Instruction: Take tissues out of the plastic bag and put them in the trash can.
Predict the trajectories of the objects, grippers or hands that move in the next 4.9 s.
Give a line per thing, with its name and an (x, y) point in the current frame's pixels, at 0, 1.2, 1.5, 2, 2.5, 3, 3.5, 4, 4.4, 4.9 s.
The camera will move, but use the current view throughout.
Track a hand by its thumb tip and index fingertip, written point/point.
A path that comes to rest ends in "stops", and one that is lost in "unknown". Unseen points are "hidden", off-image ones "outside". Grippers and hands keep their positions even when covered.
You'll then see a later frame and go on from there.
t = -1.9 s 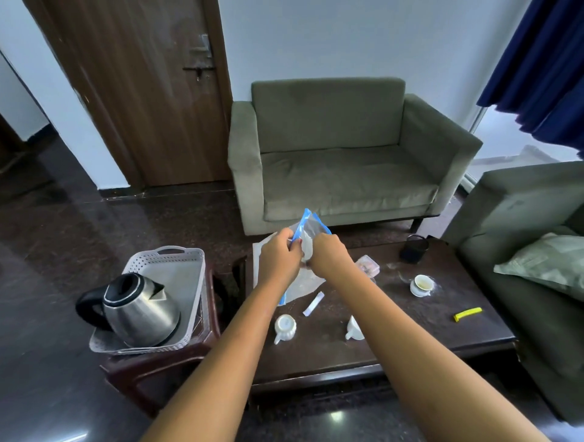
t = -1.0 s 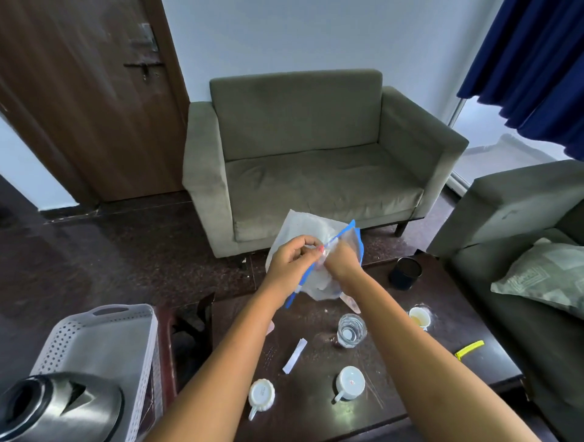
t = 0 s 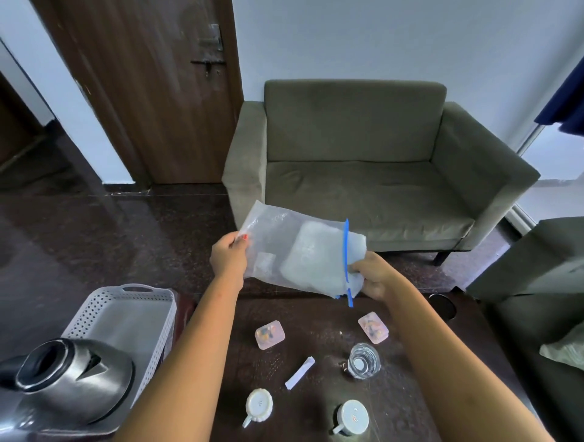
clear zip bag with blue seal: (297, 252) (207, 257) (156, 277) (119, 305) (137, 313) (124, 323) (124, 323) (124, 323) (124, 323) hidden
stack of white tissues: (324, 258) (263, 285) (200, 298) (148, 330) (146, 337) (172, 309) (286, 270) (407, 285) (425, 274) (432, 285)
left hand: (241, 234)/(242, 232) (155, 244)/(156, 236) (99, 270)/(95, 260) (72, 307)/(80, 306) (95, 319)/(105, 311) (147, 300)/(138, 291) (269, 268)/(236, 260) (404, 260)/(389, 258) (422, 251)/(414, 256) (410, 269)/(412, 264)
right hand: (347, 272)/(335, 260) (243, 250)/(241, 264) (197, 270)/(199, 281) (152, 304)/(151, 311) (156, 318)/(157, 319) (176, 293)/(177, 291) (292, 259)/(283, 253) (399, 260)/(387, 265) (446, 247)/(436, 246) (459, 256)/(442, 269)

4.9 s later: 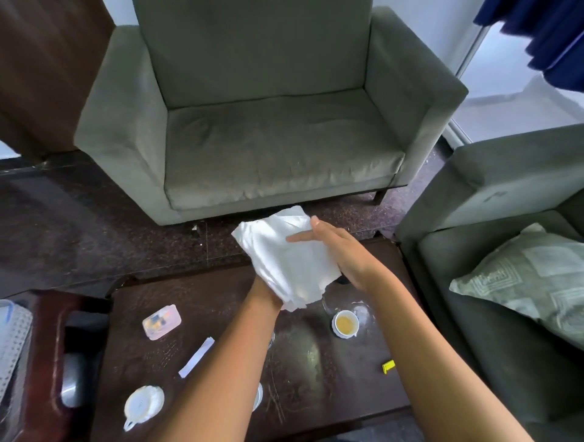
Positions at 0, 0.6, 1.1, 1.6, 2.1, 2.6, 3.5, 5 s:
stack of white tissues: (287, 258) (346, 249) (354, 235) (352, 240) (346, 247) (348, 256) stops
left hand: (271, 238)/(274, 231) (326, 222)/(341, 232) (344, 234)/(336, 225) (346, 245)/(345, 233) (351, 256)/(347, 249) (338, 255)/(336, 256) (346, 267)/(339, 258) (150, 403)/(155, 381)
right hand: (307, 219)/(289, 239) (356, 247)/(355, 222) (369, 235)/(367, 232) (365, 245)/(363, 241) (353, 259)/(355, 251) (358, 267)/(360, 261) (352, 260)/(360, 244) (194, 376)/(193, 353)

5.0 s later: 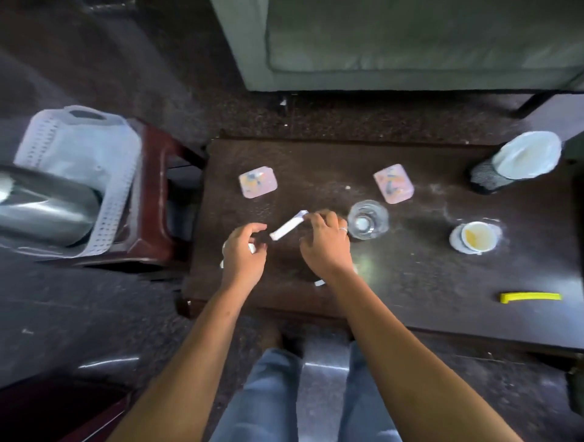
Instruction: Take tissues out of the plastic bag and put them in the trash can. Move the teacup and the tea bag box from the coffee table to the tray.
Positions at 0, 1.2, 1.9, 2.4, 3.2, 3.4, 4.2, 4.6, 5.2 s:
white scalloped teacup: (237, 251) (273, 252) (179, 213) (79, 106) (12, 137) (29, 146) (56, 161) (52, 164) (52, 164)
white mug with handle: (336, 273) (336, 270) (223, 208) (121, 127) (60, 145) (65, 148) (82, 160) (90, 161) (96, 167)
left hand: (262, 248)/(267, 229) (280, 266)/(268, 240) (186, 221)/(161, 198) (85, 117)/(55, 88) outside/(4, 119) (13, 162)/(21, 129) (42, 169)/(46, 149) (21, 146)/(27, 118) (12, 151)/(23, 142)
right hand: (306, 237)/(305, 215) (319, 277)/(342, 252) (216, 217)/(227, 189) (118, 137)/(120, 104) (60, 159)/(44, 129) (65, 162)/(50, 134) (81, 171)/(69, 145) (91, 172)/(75, 147) (96, 184)/(98, 161)

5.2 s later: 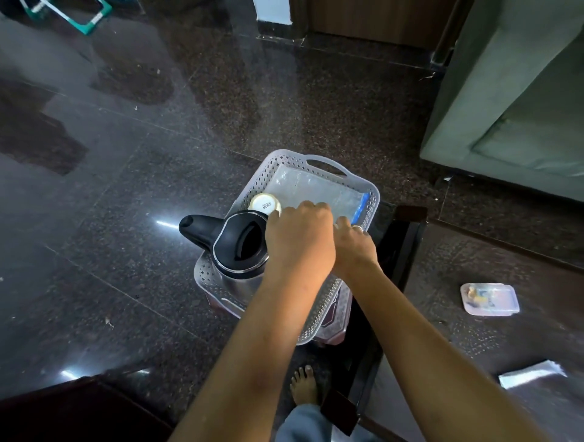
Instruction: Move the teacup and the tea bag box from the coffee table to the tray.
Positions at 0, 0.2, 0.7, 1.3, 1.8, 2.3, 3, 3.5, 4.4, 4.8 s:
white mug with handle: (322, 230) (325, 233) (331, 240) stops
white cup of tea: outside outside outside outside outside outside (335, 189) (299, 214) (304, 218) (304, 218)
left hand: (315, 225)/(319, 213) (333, 232)/(340, 212) (473, 307)/(482, 290) outside outside outside (364, 273)/(364, 261) (351, 276)/(355, 267) (408, 257)/(417, 246) (477, 311)/(482, 302)
right hand: (321, 253)/(326, 226) (331, 244)/(342, 206) (490, 301)/(507, 287) outside outside outside (336, 211)/(334, 165) (303, 227)/(288, 194) (421, 225)/(428, 203) (490, 319)/(488, 279)

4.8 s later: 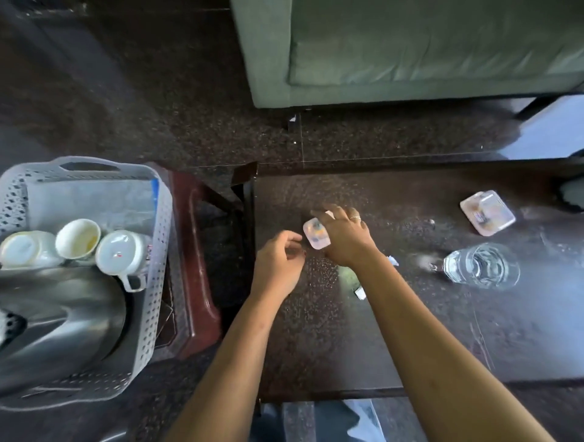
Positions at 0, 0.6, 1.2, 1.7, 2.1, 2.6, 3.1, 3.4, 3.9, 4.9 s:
small pink plastic box: (319, 231) (240, 176) (107, 204) (125, 213) stops
small pink plastic box: (487, 212) (487, 212) (487, 212) (487, 212) (487, 212) (481, 206) (450, 187) (318, 152) (44, 187) (61, 212)
left hand: (302, 251)/(304, 240) (196, 222)/(193, 206) (130, 268)/(123, 253) (133, 257)/(127, 239) (263, 223)/(266, 210) (430, 244)/(432, 233) (381, 211)/(384, 202) (225, 206)/(213, 185) (123, 250)/(68, 235) (174, 238)/(160, 203)
right hand: (327, 248)/(315, 210) (239, 190)/(252, 165) (113, 216)/(119, 179) (131, 209)/(136, 187) (282, 187)/(286, 166) (484, 219)/(506, 203) (452, 199)/(472, 187) (313, 164)/(334, 153) (51, 201)/(67, 176) (138, 163)/(142, 154)

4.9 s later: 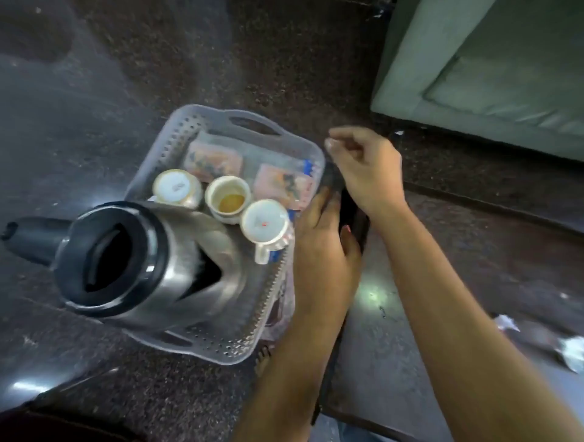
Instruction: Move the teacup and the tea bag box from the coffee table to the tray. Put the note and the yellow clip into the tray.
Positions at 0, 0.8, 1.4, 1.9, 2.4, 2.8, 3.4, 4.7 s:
folded white paper note: (506, 324) (501, 336) outside outside outside outside (351, 142) (204, 129)
yellow clip: outside outside outside outside outside outside (380, 160) (245, 152)
left hand: (340, 229)/(336, 188) (483, 351)/(468, 336) outside outside outside outside (303, 172)/(334, 130) (179, 131)/(213, 121)
right hand: (328, 141)/(328, 133) (555, 374)/(545, 361) outside outside outside outside (383, 167)/(399, 169) (232, 123)/(235, 103)

